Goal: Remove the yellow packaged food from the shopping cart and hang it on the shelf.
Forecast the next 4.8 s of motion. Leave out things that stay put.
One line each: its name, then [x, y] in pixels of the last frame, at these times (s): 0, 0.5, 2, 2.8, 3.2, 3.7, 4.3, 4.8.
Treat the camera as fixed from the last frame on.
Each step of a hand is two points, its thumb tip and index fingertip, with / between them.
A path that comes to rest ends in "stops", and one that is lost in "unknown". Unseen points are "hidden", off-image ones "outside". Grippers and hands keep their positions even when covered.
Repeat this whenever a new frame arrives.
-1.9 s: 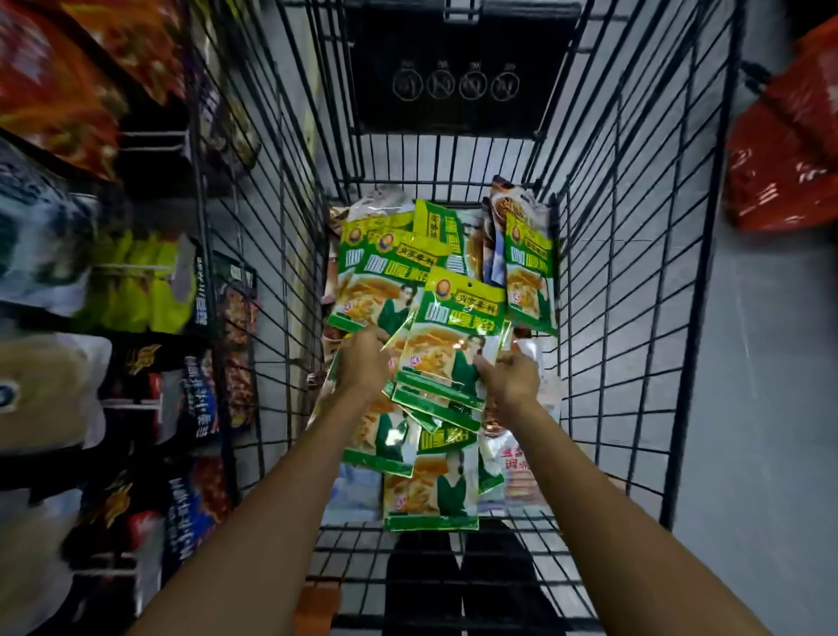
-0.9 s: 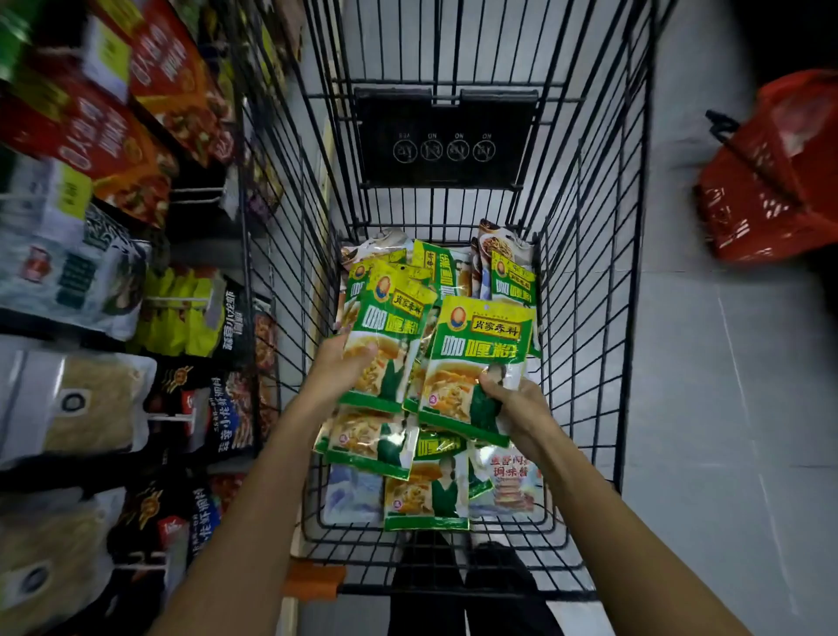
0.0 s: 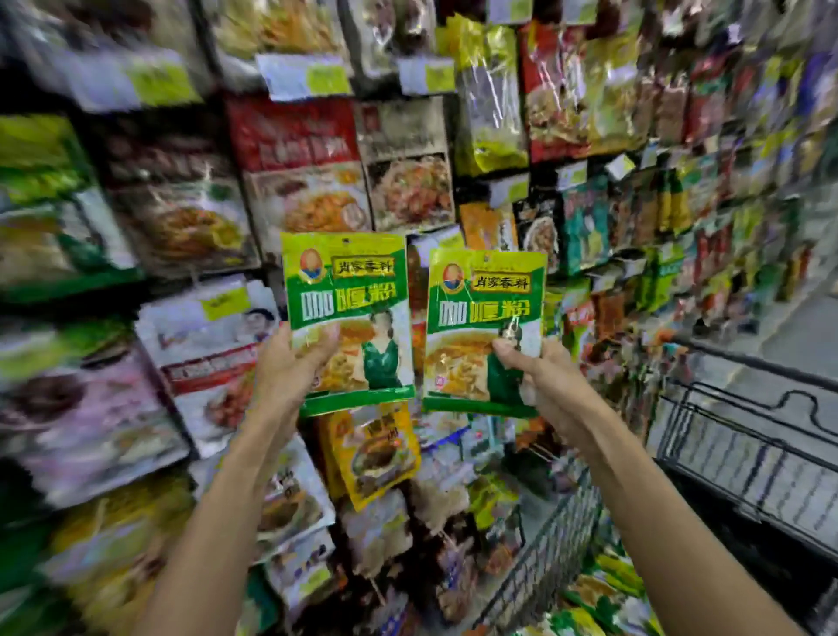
yellow-green curry powder packet: [483, 333] [101, 238] [39, 190] hidden hidden hidden hidden hidden
yellow-green curry powder packet: [348, 321] outside outside outside outside outside stops
left hand: [337, 323]/[326, 315] outside outside outside outside outside [428, 441]/[433, 460] [580, 593]/[579, 590]
right hand: [491, 341]/[491, 349] [125, 247]/[124, 242] outside/[5, 224] [55, 174]/[65, 205] [63, 179]/[105, 200] [113, 196]/[126, 203] [532, 487]/[521, 504] outside

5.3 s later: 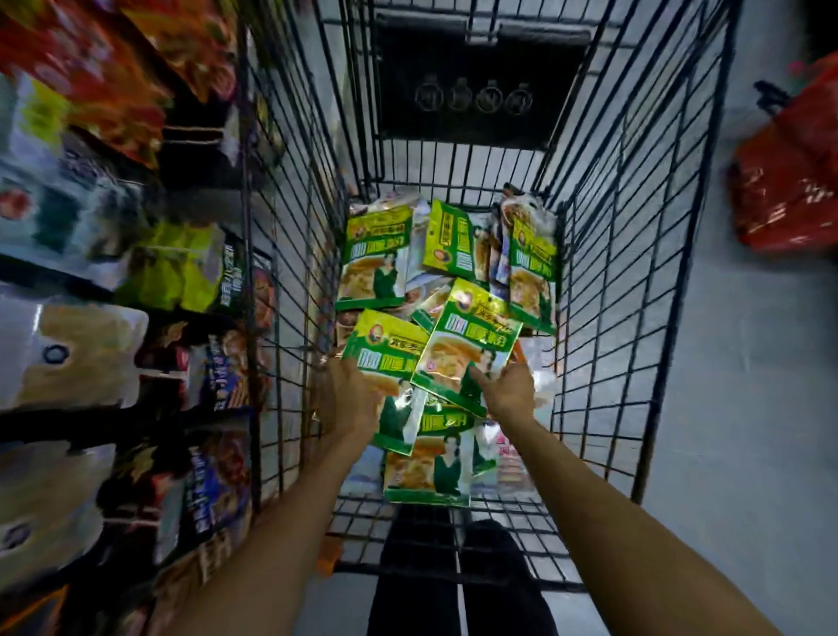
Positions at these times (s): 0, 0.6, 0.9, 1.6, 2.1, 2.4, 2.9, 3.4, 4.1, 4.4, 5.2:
yellow-green curry powder packet: [467, 348] [479, 359] [493, 354] hidden hidden hidden hidden hidden hidden hidden hidden
yellow-green curry powder packet: [389, 378] [387, 377] [377, 363] hidden hidden hidden hidden hidden hidden hidden hidden
right hand: [469, 366]/[493, 376] [470, 378]/[492, 382] [491, 376]/[502, 366] unknown

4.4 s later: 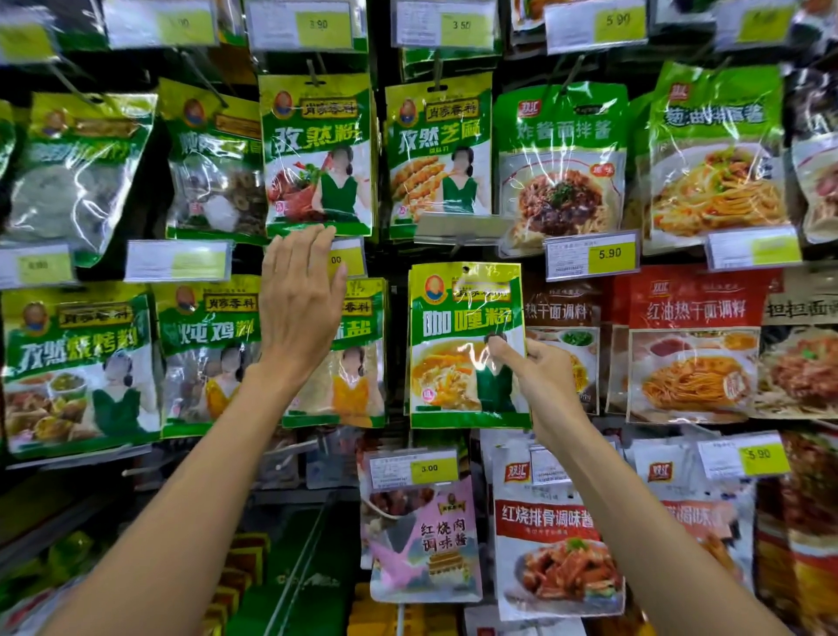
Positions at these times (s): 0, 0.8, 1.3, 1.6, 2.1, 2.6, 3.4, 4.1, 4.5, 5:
yellow-green curry powder packet: [469, 345] [449, 343] [495, 356] stops
yellow-green curry powder packet: outside outside outside outside outside outside hidden hidden outside [692, 443]
yellow-green curry powder packet: hidden hidden hidden hidden outside outside outside outside outside [445, 421]
left hand: [339, 261]/[320, 230] [339, 266]/[321, 232] [374, 301]/[368, 273] [609, 470]/[602, 459] outside outside outside outside outside [438, 460]/[429, 434]
right hand: [490, 337]/[486, 351] [475, 339]/[503, 367] [549, 366]/[543, 372] [817, 553]/[789, 570] unknown

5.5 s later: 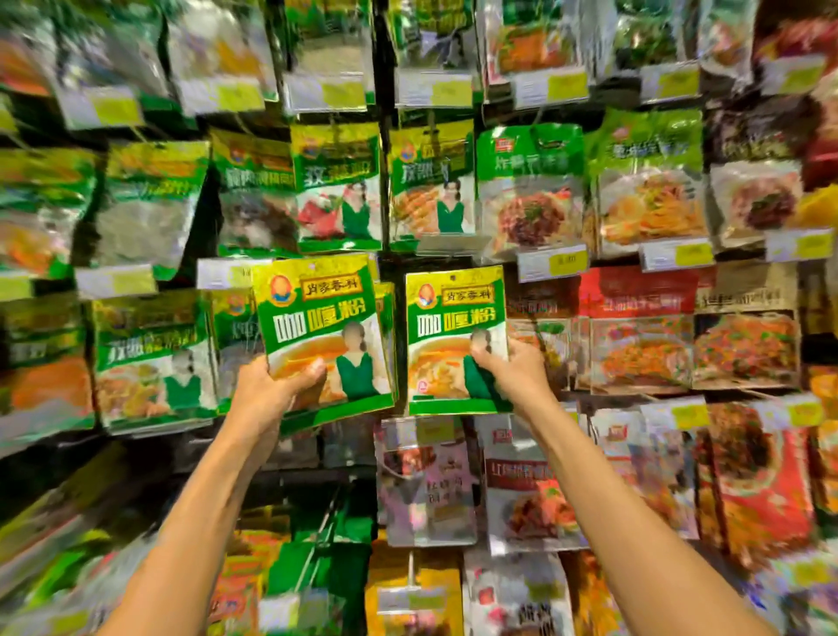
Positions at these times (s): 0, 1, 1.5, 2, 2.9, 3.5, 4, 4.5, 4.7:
yellow-green curry powder packet: [323, 340] [373, 335] [456, 346] [456, 334] stops
left hand: [324, 363]/[317, 347] [376, 357]/[370, 339] [355, 290]/[344, 274] [356, 280]/[346, 252] [419, 339]/[418, 322] outside outside outside outside
right hand: [471, 344]/[472, 349] [490, 347]/[497, 340] [471, 341]/[474, 354] [469, 327]/[481, 346] [562, 396]/[557, 394] outside outside outside outside

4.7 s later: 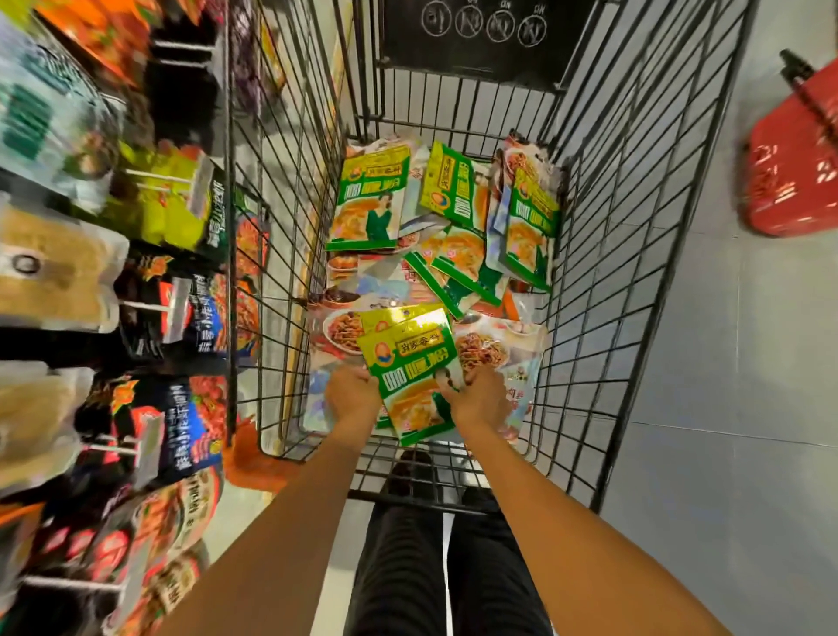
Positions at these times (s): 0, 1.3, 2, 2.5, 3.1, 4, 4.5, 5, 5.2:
yellow-green curry powder packet: [418, 376] [399, 224] hidden hidden hidden hidden hidden hidden hidden
yellow-green curry powder packet: [380, 341] [144, 294] hidden hidden hidden hidden hidden hidden hidden
left hand: [373, 383]/[377, 386] [106, 312]/[116, 291] unknown
right hand: [441, 379]/[466, 383] [424, 252]/[439, 250] unknown

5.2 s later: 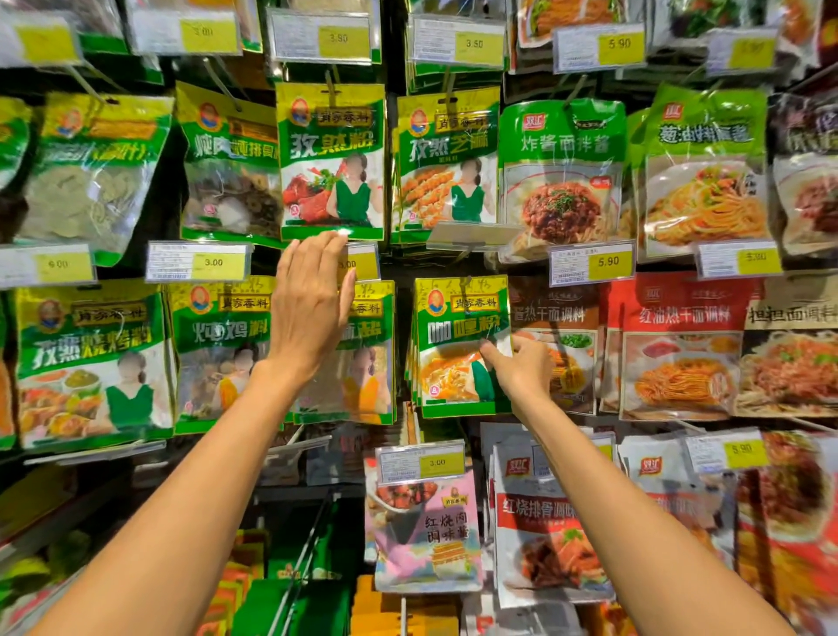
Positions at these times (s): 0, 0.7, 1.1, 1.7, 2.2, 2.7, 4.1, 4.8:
yellow-green curry powder packet: hidden hidden hidden hidden hidden hidden outside [719, 433]
yellow-green curry powder packet: hidden hidden hidden outside outside outside outside [491, 390]
left hand: [348, 269]/[335, 240] [451, 367]/[448, 352] outside outside outside outside outside [490, 401]/[486, 383]
right hand: [481, 337]/[501, 360] [630, 405]/[611, 414] outside unknown

